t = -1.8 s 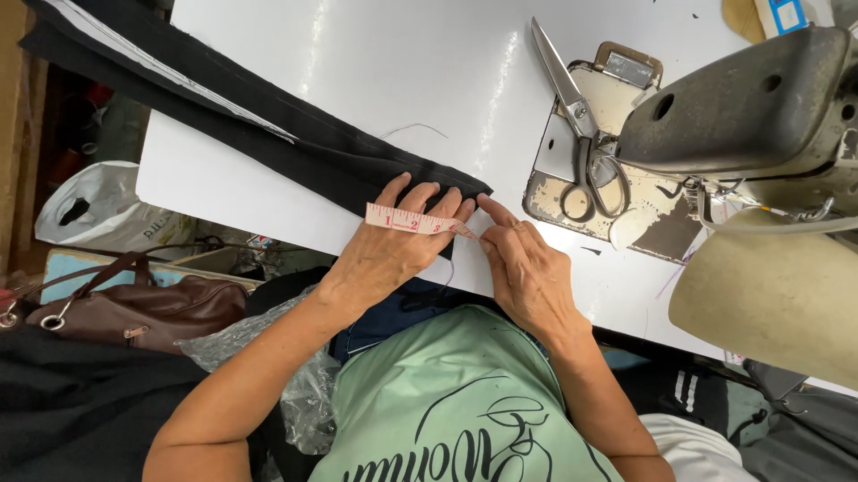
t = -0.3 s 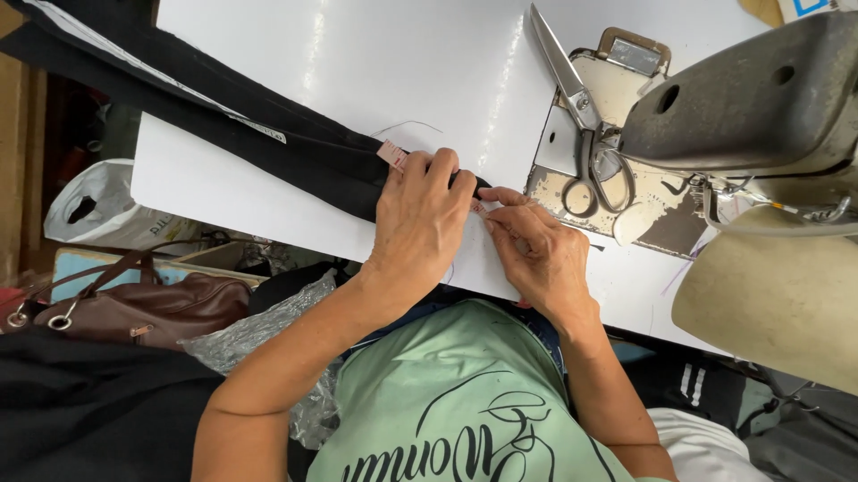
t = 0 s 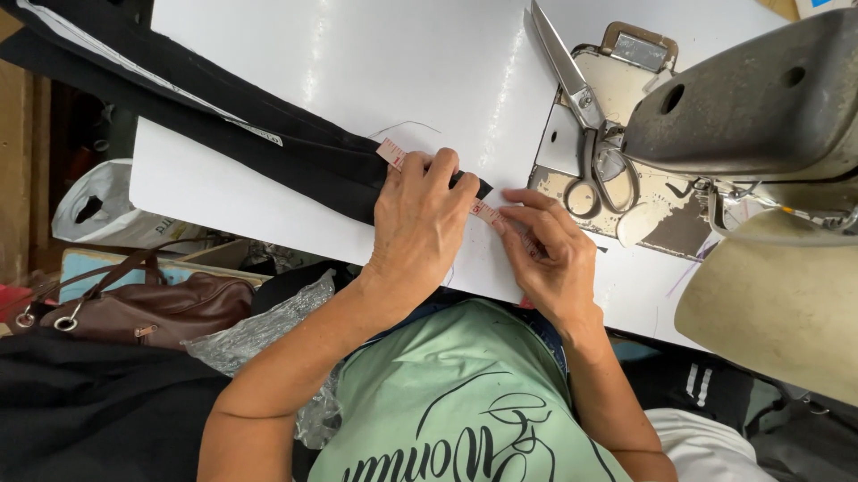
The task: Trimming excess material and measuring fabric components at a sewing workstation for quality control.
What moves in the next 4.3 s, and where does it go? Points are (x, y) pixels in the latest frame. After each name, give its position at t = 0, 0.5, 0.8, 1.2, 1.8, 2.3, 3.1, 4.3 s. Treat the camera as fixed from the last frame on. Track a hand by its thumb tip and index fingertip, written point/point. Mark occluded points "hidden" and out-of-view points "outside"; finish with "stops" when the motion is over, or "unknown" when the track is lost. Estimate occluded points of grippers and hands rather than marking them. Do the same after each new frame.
black fabric strip with white label: (265, 135) (266, 133) (269, 134) (268, 131) (269, 132) (259, 134) (233, 114) (228, 143)
pink measuring tape: (484, 212) (488, 202) (489, 201) (486, 195) (483, 194) (460, 182) (452, 175) (458, 180)
left hand: (458, 203)/(460, 195) (450, 198)/(455, 184) (448, 194)/(452, 184) (446, 191)/(452, 179) (448, 185)/(452, 179) (444, 229)/(441, 216) (420, 221)/(434, 176) (440, 218)/(429, 161)
right hand: (501, 223)/(503, 218) (505, 203)/(505, 202) (510, 203)/(510, 200) (505, 197)/(504, 193) (506, 198)/(501, 188) (497, 214)/(472, 195) (490, 213)/(474, 200) (497, 211)/(481, 203)

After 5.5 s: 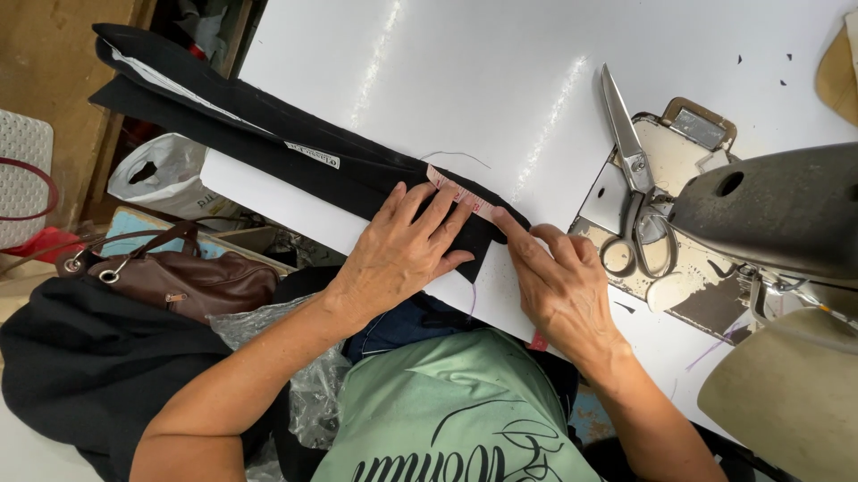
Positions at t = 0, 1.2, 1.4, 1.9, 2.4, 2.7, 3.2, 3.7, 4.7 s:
pink measuring tape: (488, 212) (459, 197) (459, 198) (457, 197) (455, 196) (456, 197) (454, 197) (458, 202) (509, 226)
left hand: (474, 252)/(470, 202) (446, 250)/(435, 204) (423, 251)/(413, 193) (438, 259)/(420, 183) (442, 260)/(418, 185) (440, 259)/(418, 189) (436, 256)/(414, 190) (443, 288)/(425, 199) (431, 272)/(433, 207)
right hand: (524, 246)/(506, 234) (479, 215)/(463, 208) (478, 214)/(462, 207) (480, 220)/(461, 205) (479, 220)/(461, 205) (478, 220)/(458, 203) (478, 219)/(458, 206) (473, 225)/(462, 213) (663, 304)/(697, 283)

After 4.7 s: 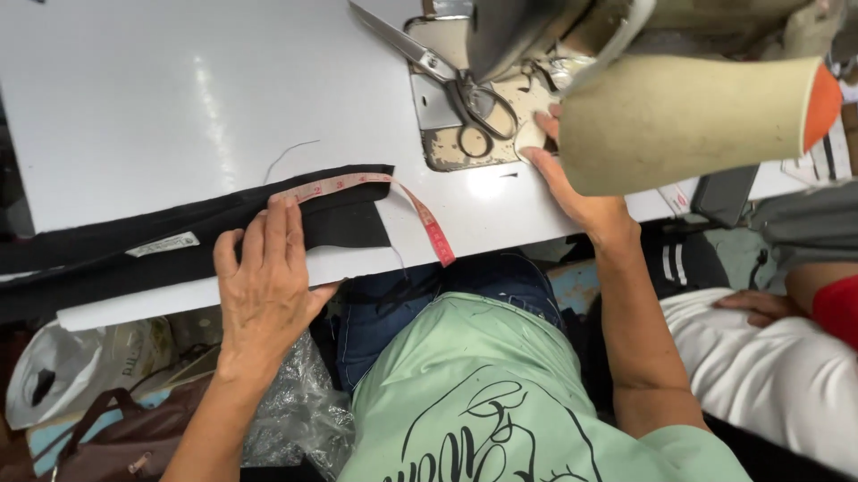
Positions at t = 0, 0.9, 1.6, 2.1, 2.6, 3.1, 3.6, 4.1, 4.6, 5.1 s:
black fabric strip with white label: (141, 257) (141, 257) (141, 257) (141, 257) (141, 257) (141, 257) (141, 257) (141, 257) (141, 257) (218, 243)
pink measuring tape: (369, 177) (317, 200) (277, 204) (266, 207) (321, 189) (345, 186) (335, 195) (354, 192) (342, 211) (424, 219)
cream tailor's chalk: (531, 139) (299, 180) (292, 174) (289, 178) (317, 137) (371, 109) stops
left hand: (340, 261)/(290, 202) (321, 270)/(280, 218) (285, 258)/(273, 223) (286, 258)/(275, 228) (297, 261)/(275, 222) (338, 292)/(273, 215) (349, 295)/(282, 217) (353, 289)/(287, 216) (208, 295)/(149, 235) (249, 302)/(193, 245)
right hand: (529, 154)/(540, 122) (276, 183)/(272, 168) (265, 174)/(258, 169) (257, 177)/(252, 176) (299, 129)/(297, 120) (359, 101)/(364, 85) (265, 185)/(257, 185) (334, 184)/(324, 146) (366, 222)/(346, 205) (448, 208)/(446, 218)

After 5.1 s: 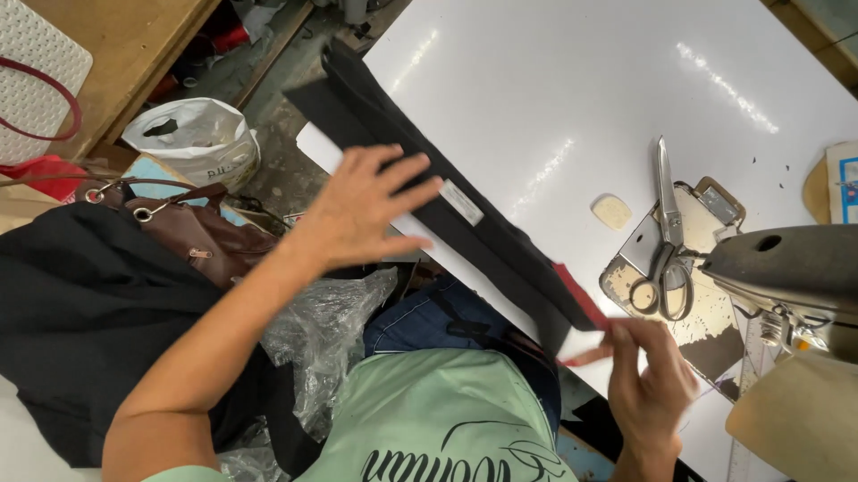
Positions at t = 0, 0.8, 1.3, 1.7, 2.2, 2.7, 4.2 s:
black fabric strip with white label: (442, 187) (559, 297) (552, 287) (583, 295) stops
pink measuring tape: (594, 315) (513, 264) (536, 284) (471, 212) (456, 197) (447, 193) (466, 191)
left hand: (434, 246)/(446, 180) (451, 251)/(468, 206) (480, 274)/(469, 204) (480, 272)/(462, 209) (479, 269)/(455, 206) (482, 267)/(453, 205) (479, 255)/(455, 196)
right hand: (621, 325)/(613, 330) (528, 281)/(518, 278) (547, 305)/(548, 285) (464, 206)/(464, 195) (479, 208)/(455, 193) (478, 201)/(445, 186) (478, 193)/(481, 181)

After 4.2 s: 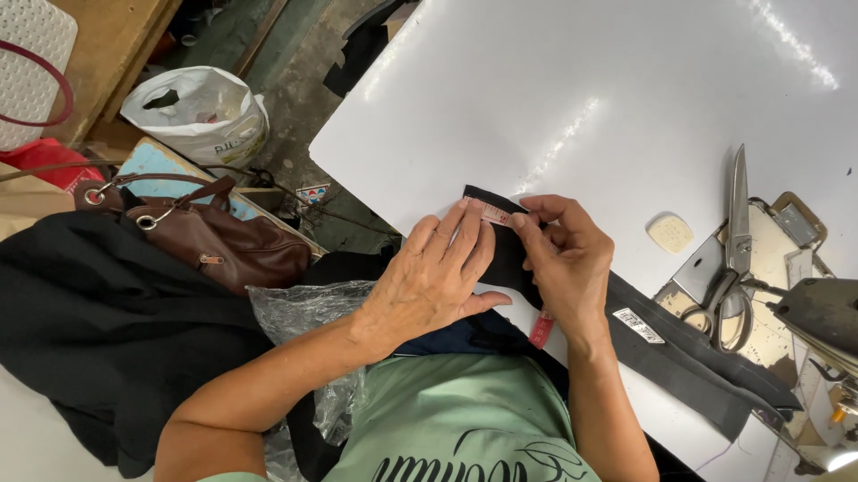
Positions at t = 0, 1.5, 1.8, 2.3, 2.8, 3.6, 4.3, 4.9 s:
pink measuring tape: (504, 218) (540, 234) (534, 233) (539, 239) (563, 256) (571, 260) (577, 262) (578, 268)
left hand: (517, 296)/(492, 227) (522, 291)/(502, 217) (525, 300)/(510, 223) (540, 316)/(544, 231) (552, 309)/(534, 237) (548, 316)/(550, 239) (555, 333)/(579, 255) (543, 330)/(575, 255)
right hand: (517, 218)/(521, 204) (555, 242)/(542, 233) (558, 254)/(542, 240) (557, 253)/(541, 242) (574, 265)/(571, 253) (590, 279)/(580, 271) (592, 277)/(581, 266) (668, 247)/(680, 220)

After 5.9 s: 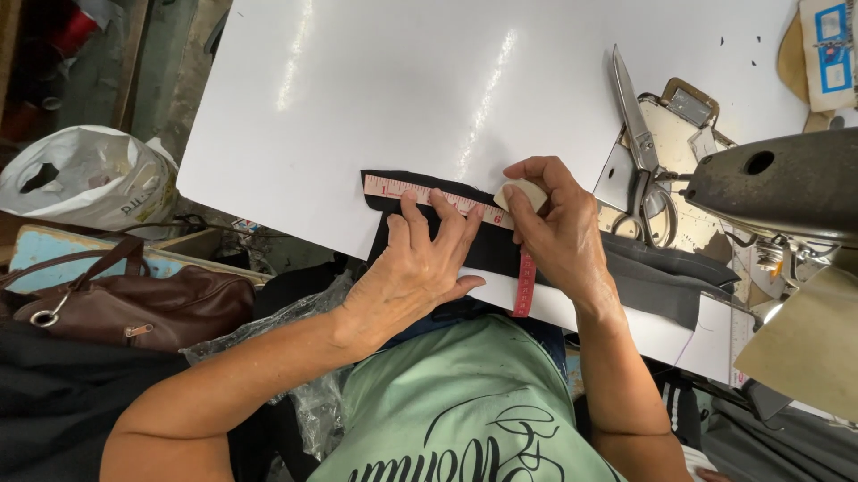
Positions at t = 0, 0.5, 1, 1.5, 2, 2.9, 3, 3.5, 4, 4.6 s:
black fabric strip with white label: (550, 248) (550, 248) (550, 248) (550, 248) (550, 248) (550, 248) (550, 248) (550, 248) (550, 248) (514, 236)
pink measuring tape: (489, 214) (489, 213) (488, 214) (489, 213) (487, 212) (471, 205) (470, 205) (488, 211) (494, 213) (500, 220)
cream tailor's chalk: (520, 195) (517, 196) (520, 197) (515, 196) (514, 196) (508, 202) (507, 202) (519, 192) (549, 206) hidden
left hand: (484, 282)/(482, 202) (482, 282)/(482, 203) (481, 281)/(483, 204) (482, 279)/(482, 202) (482, 278)/(480, 202) (483, 274)/(478, 202) (482, 273)/(476, 201) (480, 269)/(477, 200) (484, 269)/(482, 201) (485, 250)/(482, 197)
right hand: (517, 195)/(513, 181) (508, 195)/(505, 181) (515, 192)/(510, 178) (506, 190)/(503, 175) (508, 190)/(505, 174) (497, 195)/(490, 182) (497, 194)/(489, 184) (510, 185)/(518, 173) (542, 196)/(551, 182) (718, 233)/(746, 263)

